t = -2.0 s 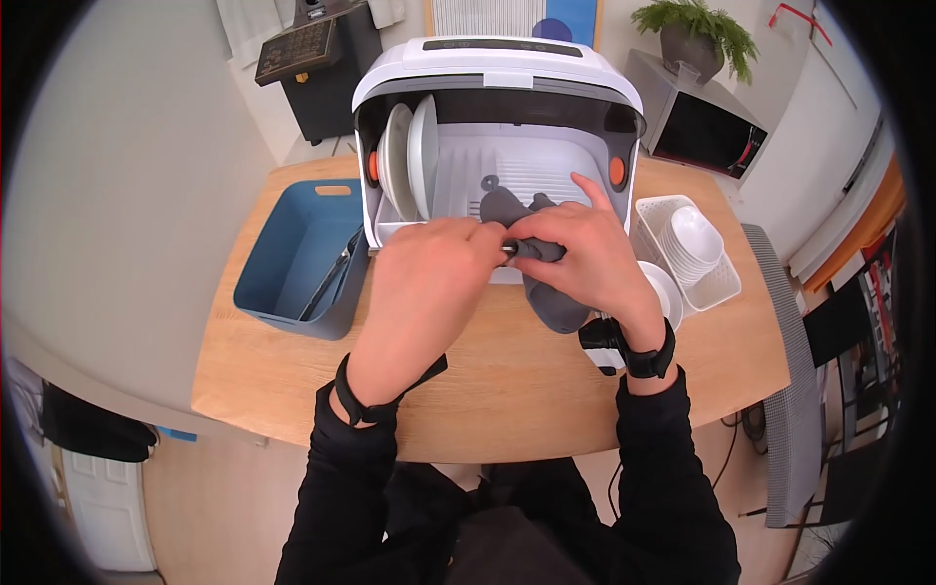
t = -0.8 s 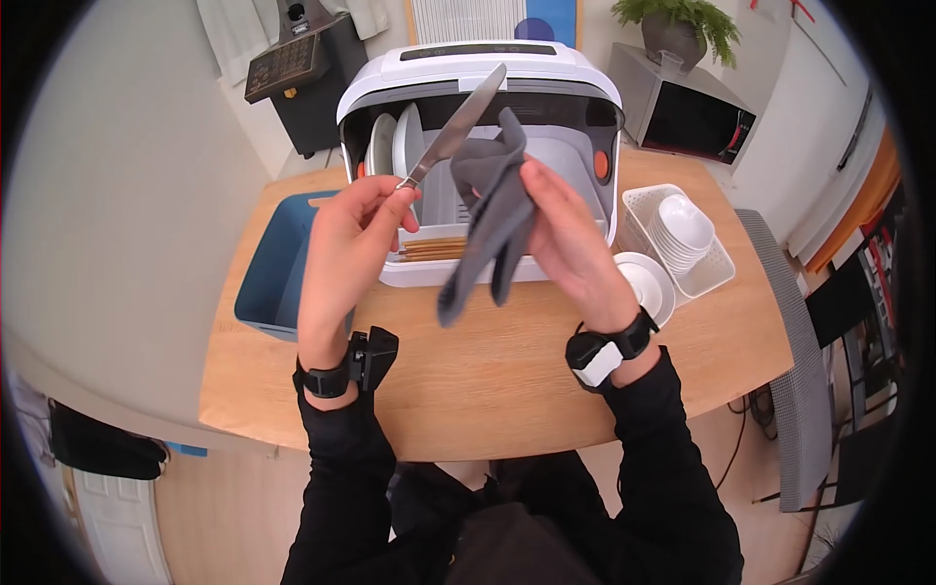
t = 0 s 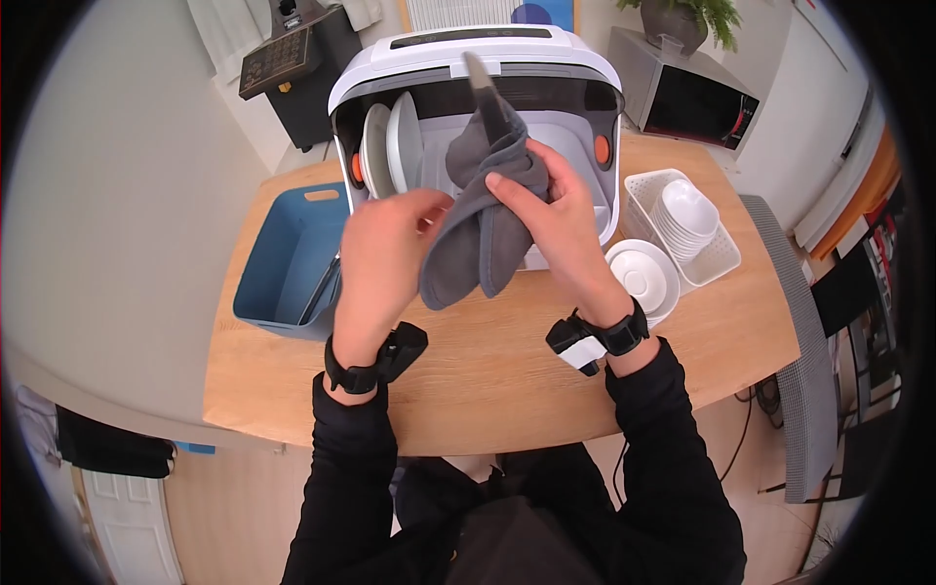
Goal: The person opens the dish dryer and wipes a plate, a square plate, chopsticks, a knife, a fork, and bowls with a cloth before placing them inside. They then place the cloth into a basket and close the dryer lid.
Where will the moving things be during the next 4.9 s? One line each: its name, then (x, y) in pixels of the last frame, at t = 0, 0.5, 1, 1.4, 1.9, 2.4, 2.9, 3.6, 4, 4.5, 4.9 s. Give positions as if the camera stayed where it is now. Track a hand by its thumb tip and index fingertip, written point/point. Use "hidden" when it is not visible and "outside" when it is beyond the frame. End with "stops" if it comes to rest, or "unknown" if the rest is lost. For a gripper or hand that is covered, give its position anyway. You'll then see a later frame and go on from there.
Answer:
gray cloth: (486, 208) (460, 257) (465, 260) (524, 259) (498, 171) (580, 221) (656, 214) (618, 191) (563, 222) (446, 247) (462, 286)
table knife with patterned handle: (497, 129) (443, 196) (407, 170) (370, 160) (411, 238) (486, 233) (504, 227) (498, 235) (464, 241) stops
left hand: (442, 224)/(439, 201) (422, 179)/(426, 196) (390, 161)/(402, 172) (366, 145)/(385, 153) (445, 224)/(452, 214) (475, 245)/(483, 236) (498, 231)/(494, 228) (490, 234)/(489, 231) (526, 213)/(510, 189) (392, 213)/(404, 201) (423, 236)/(440, 221)
right hand: (488, 188)/(496, 151) (455, 233)/(459, 194) (457, 238)/(460, 203) (512, 230)/(510, 191) (530, 232)/(506, 182) (594, 239)/(580, 207) (654, 231)/(651, 193) (624, 178)/(630, 132) (572, 231)/(561, 149) (493, 233)/(505, 164) (444, 265)/(462, 199)

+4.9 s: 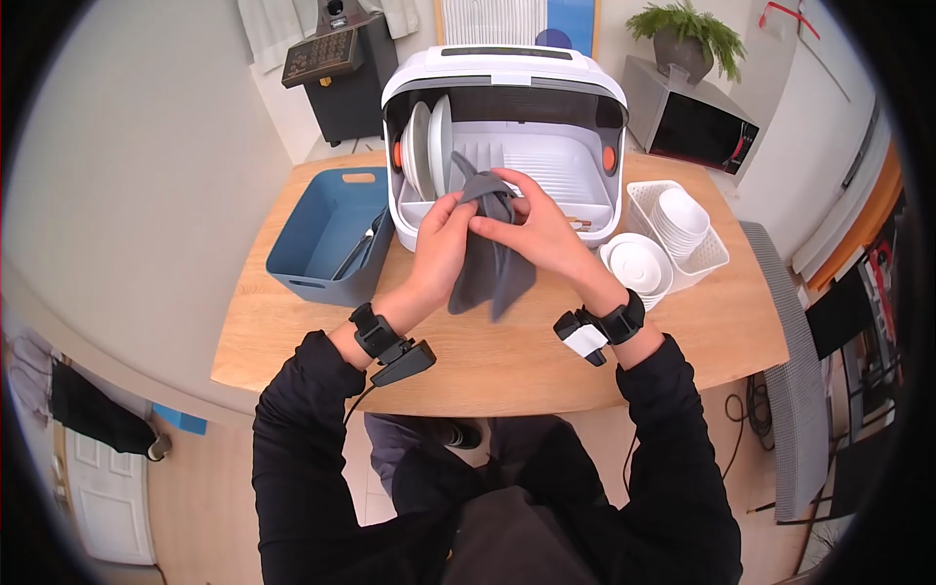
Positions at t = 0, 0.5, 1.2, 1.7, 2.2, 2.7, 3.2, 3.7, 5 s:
gray cloth: (490, 246) (490, 207) (493, 265) (544, 236) (546, 219) (562, 172) (519, 200) (526, 232) (578, 184)
shiny table knife: (358, 249) (358, 249) (358, 249) (358, 249) (332, 206) (379, 188) hidden hidden (524, 239)
left hand: (463, 201)/(476, 193) (416, 196)/(443, 202) (445, 196)/(458, 204) (348, 253)/(340, 248) (329, 227)/(321, 225) (367, 202)/(374, 190) (479, 219)/(486, 208) (503, 234)/(504, 226) (482, 227)/(496, 222)
right hand: (480, 222)/(494, 178) (580, 198)/(573, 185) (523, 236)/(505, 210) (564, 226)/(555, 206) (570, 217)/(558, 197) (585, 189)/(579, 166) (548, 236)/(544, 226) (542, 241)/(535, 203) (586, 181)/(590, 157)

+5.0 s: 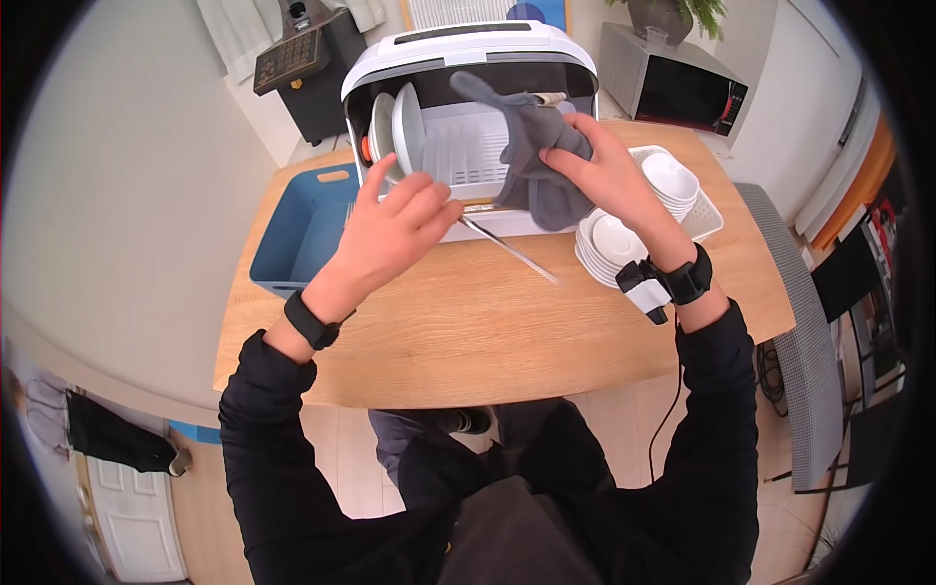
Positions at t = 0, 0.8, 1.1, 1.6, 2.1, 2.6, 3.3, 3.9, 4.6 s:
gray cloth: (541, 158) (505, 286) (511, 301) (504, 270) (540, 187) (497, 200) (521, 227) (485, 282) (543, 284)
shiny table knife: (471, 224) (468, 330) (453, 313) (475, 243) (433, 237) (463, 227) (447, 211) (449, 215) (488, 191)
left hand: (441, 215)/(453, 207) (457, 295)/(474, 288) (456, 285)/(469, 281) (464, 255)/(458, 248) (429, 246)/(423, 241) (463, 237)/(458, 232) (434, 224)/(431, 216) (442, 198)/(437, 194) (474, 193)/(484, 187)
right hand: (547, 154)/(553, 127) (524, 296)/(505, 288) (519, 275)/(505, 275) (517, 241)/(508, 235) (557, 194)/(566, 146) (489, 195)/(483, 187) (525, 230)/(522, 196) (498, 278)/(485, 254) (557, 275)/(548, 252)

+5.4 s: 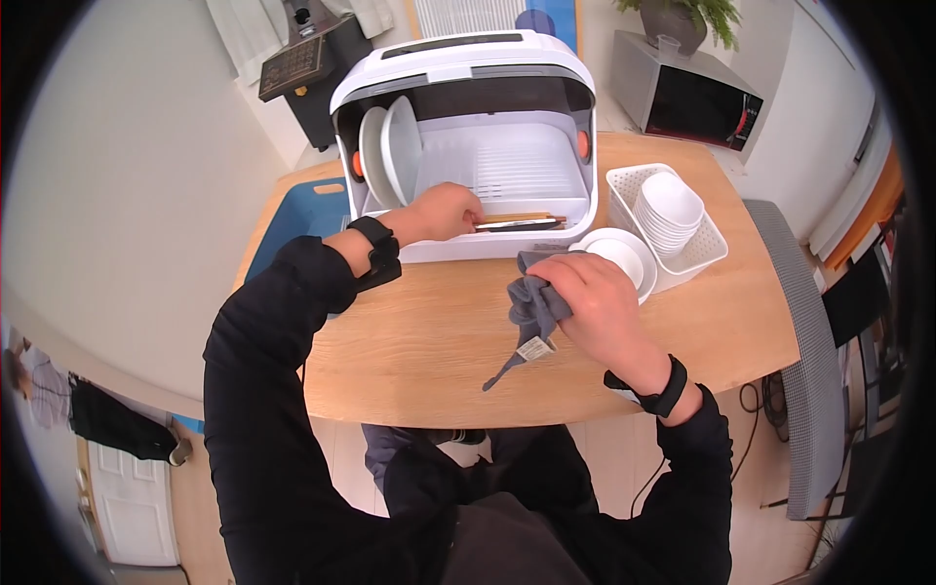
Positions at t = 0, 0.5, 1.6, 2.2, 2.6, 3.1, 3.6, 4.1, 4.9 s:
gray cloth: (535, 304) (540, 205) (553, 204) (555, 202) (479, 188) (451, 240) (449, 215) (475, 231) (459, 227)
metal fork: (330, 250) (330, 250) (318, 254) (272, 213) (399, 253) (408, 243) (417, 232) (427, 220) (422, 201)
left hand: (470, 229)/(476, 221) (322, 217)/(320, 214) (326, 255)/(319, 256) (281, 219)/(278, 217) (397, 257)/(395, 249) (437, 233)/(436, 236) (413, 225)/(420, 219) stops
right hand: (549, 294)/(541, 272) (565, 207)/(546, 163) (573, 190)/(565, 171) (568, 191)/(566, 168) (498, 203)/(488, 174) (460, 264)/(458, 246) (453, 226)/(444, 187) (484, 223)/(472, 202) (452, 210)/(454, 199)

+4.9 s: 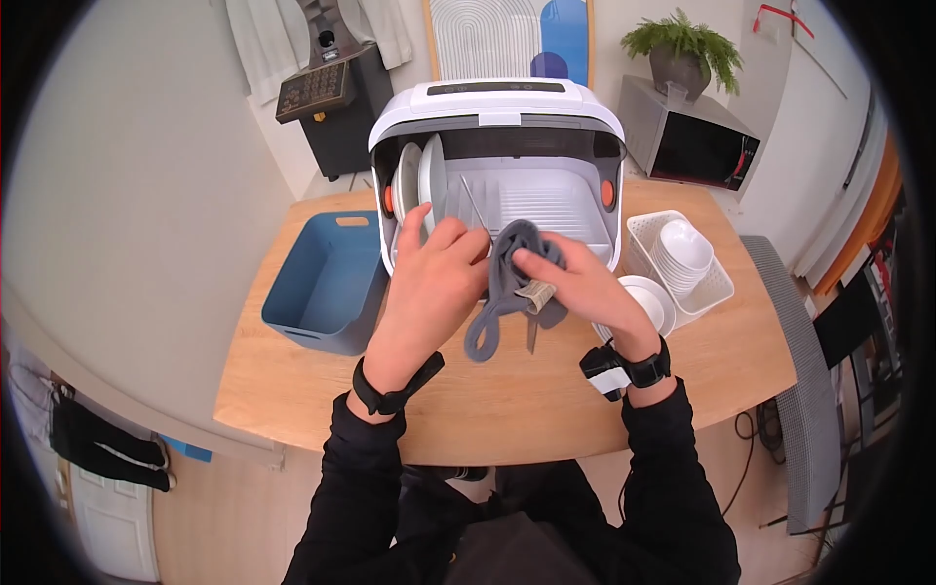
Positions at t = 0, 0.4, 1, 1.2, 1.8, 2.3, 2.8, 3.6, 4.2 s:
gray cloth: (519, 275) (524, 268) (522, 246) (528, 245) (562, 219) (522, 264) (521, 275) (664, 246) (657, 257)
metal fork: (493, 249) (523, 221) (546, 208) (535, 237) (534, 266) (488, 217) (467, 227) (517, 247) (519, 263)
left hand: (480, 268)/(486, 265) (496, 271)/(499, 253) (509, 264)/(503, 262) (513, 267)/(513, 266) (528, 286)/(522, 287) (498, 238)/(500, 237) (501, 239)/(496, 229) (513, 253)/(514, 252) (510, 266)/(511, 260)
right hand: (518, 259)/(511, 247) (519, 258)/(518, 238) (527, 229)/(524, 224) (537, 225)/(534, 219) (579, 199)/(578, 189) (520, 250)/(513, 229) (525, 268)/(519, 236) (677, 239)/(681, 213) (670, 239)/(668, 226)

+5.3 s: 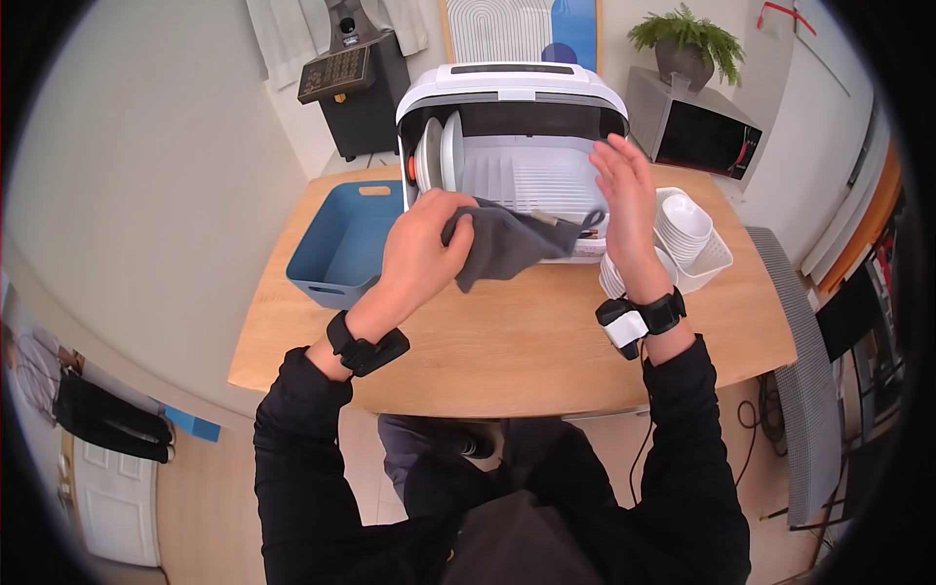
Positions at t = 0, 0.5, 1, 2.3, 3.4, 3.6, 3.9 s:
gray cloth: (509, 241) (612, 300) (730, 312) (752, 299) (497, 190) (505, 193) (519, 199)
small white bowl: (687, 218) (687, 218) (687, 218) (684, 209) (490, 229) (498, 231) (502, 230)
left hand: (469, 222)/(473, 211) (616, 258)/(631, 241) (704, 220)/(696, 217) (671, 193)/(661, 187) (471, 198)/(471, 180) (474, 197)/(475, 183) (480, 189)/(487, 181)
right hand: (604, 160)/(598, 144) (592, 296)/(588, 259) (737, 273)/(729, 267) (768, 286)/(774, 279) (507, 201)/(508, 198) (511, 188)/(513, 163) (519, 200)/(514, 159)

